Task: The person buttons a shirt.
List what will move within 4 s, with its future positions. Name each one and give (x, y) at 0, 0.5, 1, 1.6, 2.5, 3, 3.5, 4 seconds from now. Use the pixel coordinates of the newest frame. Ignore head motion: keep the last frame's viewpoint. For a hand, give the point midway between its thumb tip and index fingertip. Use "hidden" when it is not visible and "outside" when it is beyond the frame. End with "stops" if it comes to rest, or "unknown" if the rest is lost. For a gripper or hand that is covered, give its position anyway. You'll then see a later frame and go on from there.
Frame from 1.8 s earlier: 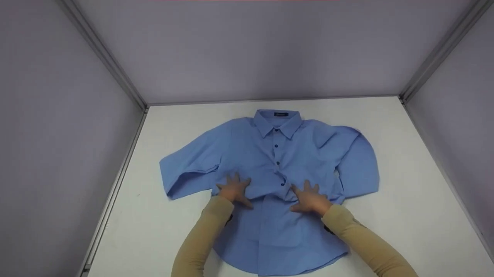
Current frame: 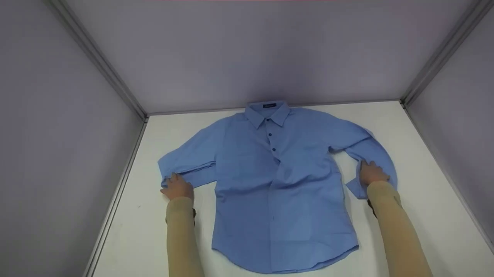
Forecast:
left hand: (180, 178) (204, 174) (205, 174) (222, 175) (277, 184) (277, 175) (270, 176) (268, 178)
right hand: (361, 166) (337, 156) (333, 158) (321, 166) (282, 176) (284, 175) (278, 175) (279, 176)

